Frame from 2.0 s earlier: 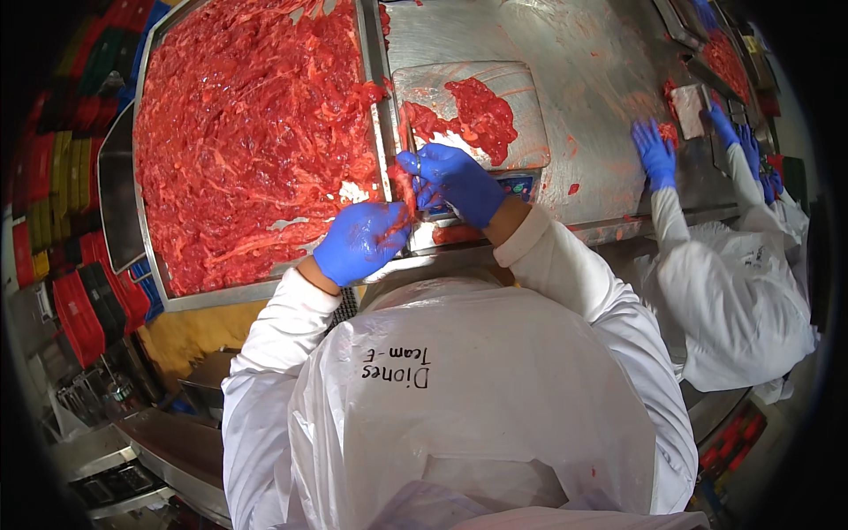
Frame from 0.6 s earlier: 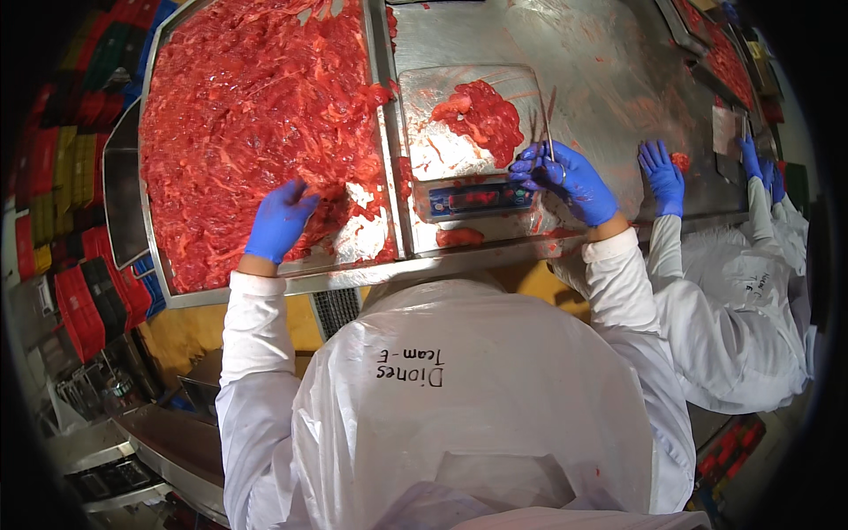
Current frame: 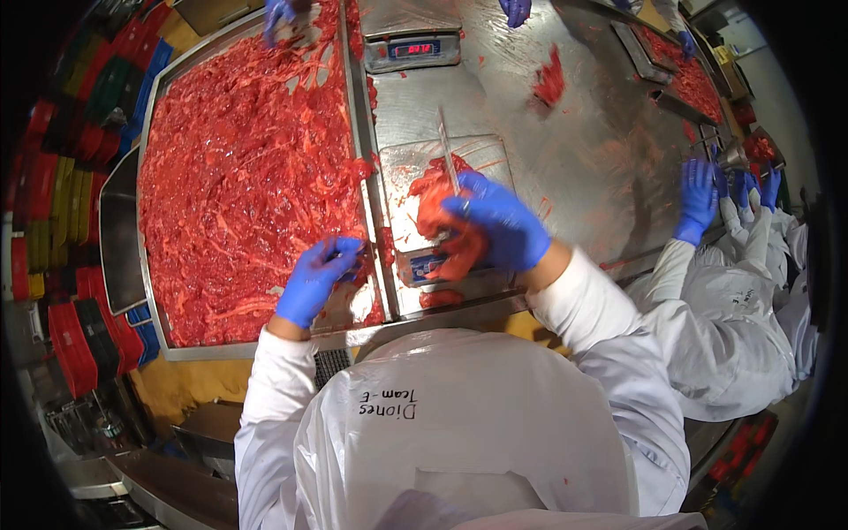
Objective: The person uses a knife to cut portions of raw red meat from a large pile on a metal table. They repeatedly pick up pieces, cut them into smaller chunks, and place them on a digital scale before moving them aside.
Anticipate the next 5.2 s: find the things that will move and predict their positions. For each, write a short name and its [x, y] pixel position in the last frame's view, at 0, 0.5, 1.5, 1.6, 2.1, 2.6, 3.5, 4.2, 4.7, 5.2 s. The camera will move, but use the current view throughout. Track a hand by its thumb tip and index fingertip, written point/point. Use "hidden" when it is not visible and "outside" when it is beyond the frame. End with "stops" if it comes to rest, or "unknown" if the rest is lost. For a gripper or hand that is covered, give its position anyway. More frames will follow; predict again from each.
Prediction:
metal scissors: [450, 166] [484, 215] [515, 267] [512, 270] [514, 265] [519, 263] [521, 258] [522, 257] [520, 258] [529, 256]
fatty chunk of raw meat: [448, 228] [570, 98] hidden hidden hidden hidden hidden hidden hidden hidden
long thin strip of raw meat: hidden hidden hidden hidden hidden [275, 315] [303, 286] hidden hidden hidden
left hand: [353, 257]/[359, 246] [227, 258]/[211, 252] [364, 294]/[361, 280] [361, 301]/[362, 292] [336, 198]/[338, 186] [274, 306]/[266, 294] [419, 237]/[407, 228] [335, 300]/[329, 293] [349, 282]/[340, 268] [388, 185]/[379, 174]
right hand: [448, 201]/[432, 197] outside [506, 288]/[517, 275] [504, 289]/[516, 275] [504, 287]/[516, 274] [506, 280]/[519, 268] [509, 273]/[526, 261] [507, 274]/[526, 259] [507, 275]/[524, 261] [514, 270]/[525, 259]

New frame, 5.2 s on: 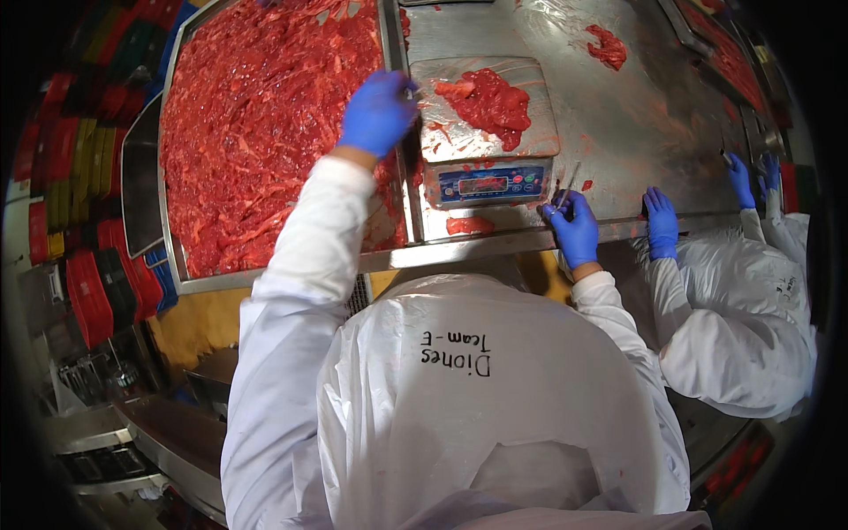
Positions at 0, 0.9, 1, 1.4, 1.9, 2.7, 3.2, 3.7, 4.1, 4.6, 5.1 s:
metal scissors: [563, 193] [508, 147] [493, 161] [486, 155] [468, 139] [570, 155] [485, 173] [462, 132] [428, 164] [585, 112] [555, 199]
left hand: [417, 100]/[408, 91] [466, 131]/[467, 119] [461, 147]/[464, 137] [434, 176]/[432, 164] [365, 163]/[361, 151] [385, 121]/[384, 112] [449, 156]/[449, 146] [443, 161]/[444, 148] [379, 205]/[376, 196] [360, 190]/[353, 183] [320, 146]/[314, 140]
right hand: [547, 206]/[558, 197] [503, 185]/[500, 173] [496, 190]/[491, 185] [479, 167]/[482, 177] [463, 145]/[466, 159] [570, 163]/[560, 165] [500, 198]/[491, 209] [461, 156]/[462, 163] [421, 203]/[425, 168] [574, 105]/[592, 101] [539, 212]/[555, 200]

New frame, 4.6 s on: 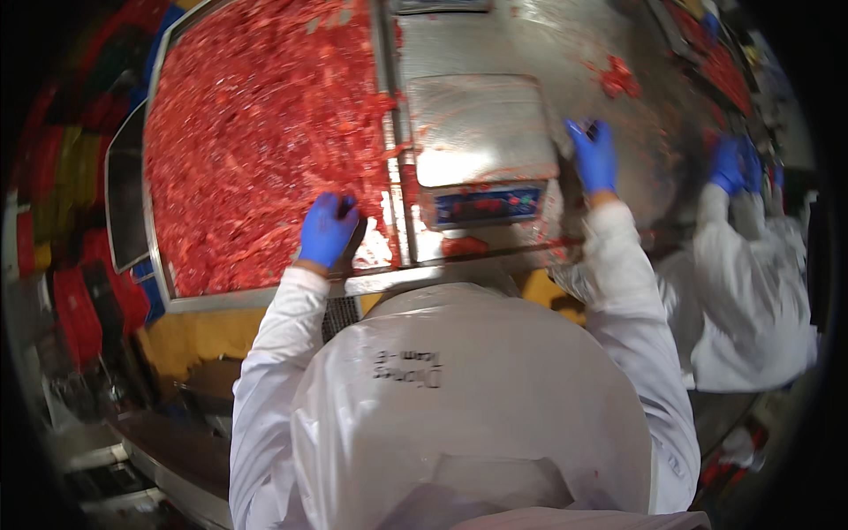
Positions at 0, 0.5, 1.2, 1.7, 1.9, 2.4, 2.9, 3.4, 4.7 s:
metal scissors: [580, 130] [548, 217] [534, 221] [533, 225] [525, 228] [507, 179] [521, 185] [467, 215] [517, 142]
portion of raw red meat: hidden hidden [357, 203] [464, 142] [474, 139] [474, 139] [482, 130] [473, 132] [499, 133]
left hand: [353, 210]/[345, 202] [311, 164]/[304, 158] [355, 208]/[360, 197] [417, 137]/[425, 103] [400, 207]/[399, 186] [392, 153]/[389, 137] [438, 156]/[437, 133] [403, 133]/[404, 116] [471, 152]/[489, 116]
right hand: [570, 123]/[587, 118] [532, 230]/[548, 218] [514, 235]/[535, 221] [518, 231]/[534, 223] [522, 235]/[523, 230] [498, 197]/[503, 209] [520, 212]/[503, 210] [465, 246]/[476, 240] [507, 182]/[505, 159]

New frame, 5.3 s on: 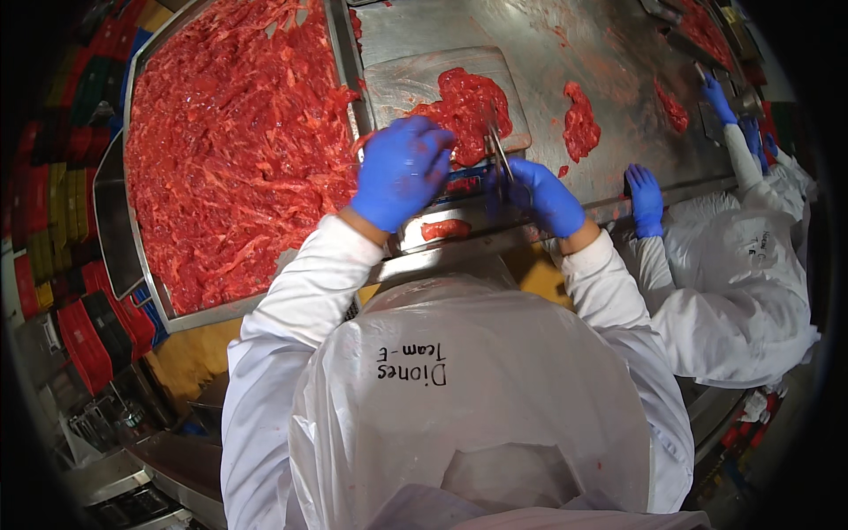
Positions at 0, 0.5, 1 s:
metal scissors: [500, 155] [461, 166] [451, 153]
left hand: [443, 159]/[443, 147] [422, 174]/[425, 162] [400, 156]/[399, 142]
right hand: [495, 201]/[484, 189] [470, 189]/[460, 187] [451, 172]/[461, 180]

